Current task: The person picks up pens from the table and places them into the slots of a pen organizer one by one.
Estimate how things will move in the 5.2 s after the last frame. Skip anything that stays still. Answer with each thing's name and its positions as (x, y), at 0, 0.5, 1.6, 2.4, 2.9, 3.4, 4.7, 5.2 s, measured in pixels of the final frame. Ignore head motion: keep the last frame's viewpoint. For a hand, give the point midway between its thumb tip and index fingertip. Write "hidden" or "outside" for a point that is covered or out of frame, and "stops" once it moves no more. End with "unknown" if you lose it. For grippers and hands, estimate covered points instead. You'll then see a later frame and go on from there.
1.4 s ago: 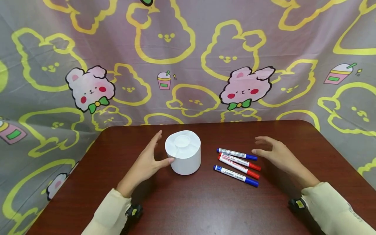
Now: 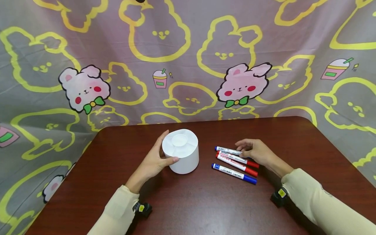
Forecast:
blue-capped marker: (234, 153) (234, 153) (235, 147) (234, 142) (235, 137) (231, 132) (210, 129) (206, 129)
right hand: (237, 152) (238, 154) (240, 148) (240, 142) (240, 134) (239, 128) (216, 123) (211, 121)

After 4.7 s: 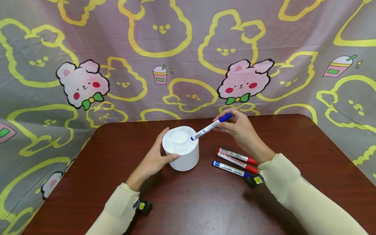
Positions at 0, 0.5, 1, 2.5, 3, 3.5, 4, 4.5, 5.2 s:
blue-capped marker: (211, 127) (207, 126) (206, 124) (194, 129) (192, 129) (191, 129) (190, 128) (183, 124) (183, 124)
right hand: (217, 121) (212, 118) (209, 115) (193, 126) (192, 128) (190, 127) (189, 127) (212, 128) (241, 145)

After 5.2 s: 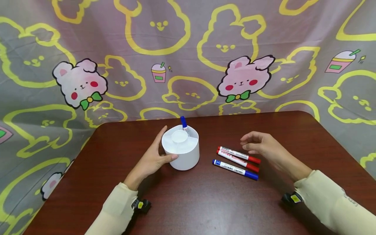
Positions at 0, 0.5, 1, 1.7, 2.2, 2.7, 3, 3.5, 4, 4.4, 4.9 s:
red-capped marker: (239, 155) (239, 155) (239, 155) (239, 154) (238, 154) (238, 149) (239, 146) (241, 139) (240, 133) (236, 129) (222, 124)
right hand: (241, 143) (246, 149) (246, 153) (245, 159) (247, 160) (245, 151) (246, 145) (247, 135) (246, 125) (243, 121) (230, 114)

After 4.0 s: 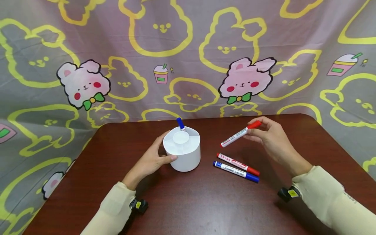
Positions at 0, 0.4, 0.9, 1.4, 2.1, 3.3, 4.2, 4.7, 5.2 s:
red-capped marker: (241, 134) (237, 130) (224, 124) (211, 124) (203, 131) (198, 134) (194, 129) stops
right hand: (247, 127) (244, 122) (231, 115) (218, 114) (208, 120) (197, 132) (211, 132) (230, 140) (240, 150)

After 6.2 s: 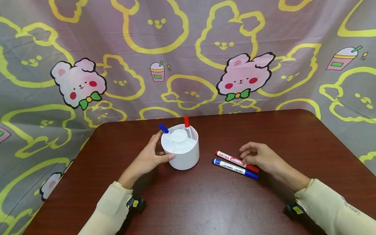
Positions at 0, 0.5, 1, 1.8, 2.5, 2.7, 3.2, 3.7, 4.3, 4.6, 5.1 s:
red-capped marker: (237, 161) (237, 161) (235, 161) (235, 151) (233, 140) (232, 137) (225, 131) (217, 126) (207, 123) (202, 124) (198, 129)
right hand: (241, 158) (241, 162) (242, 165) (241, 149) (241, 133) (240, 129) (233, 123) (226, 117) (213, 116) (207, 118) (200, 121)

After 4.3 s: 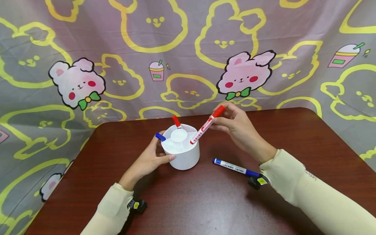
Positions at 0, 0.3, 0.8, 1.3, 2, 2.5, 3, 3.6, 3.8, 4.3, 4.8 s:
red-capped marker: (207, 125) (203, 126) (198, 130) (196, 131) (195, 134) (192, 130) stops
right hand: (213, 115) (207, 117) (200, 121) (195, 127) (195, 133) (207, 130) (226, 140) (238, 155) (239, 159) (240, 166) (239, 170)

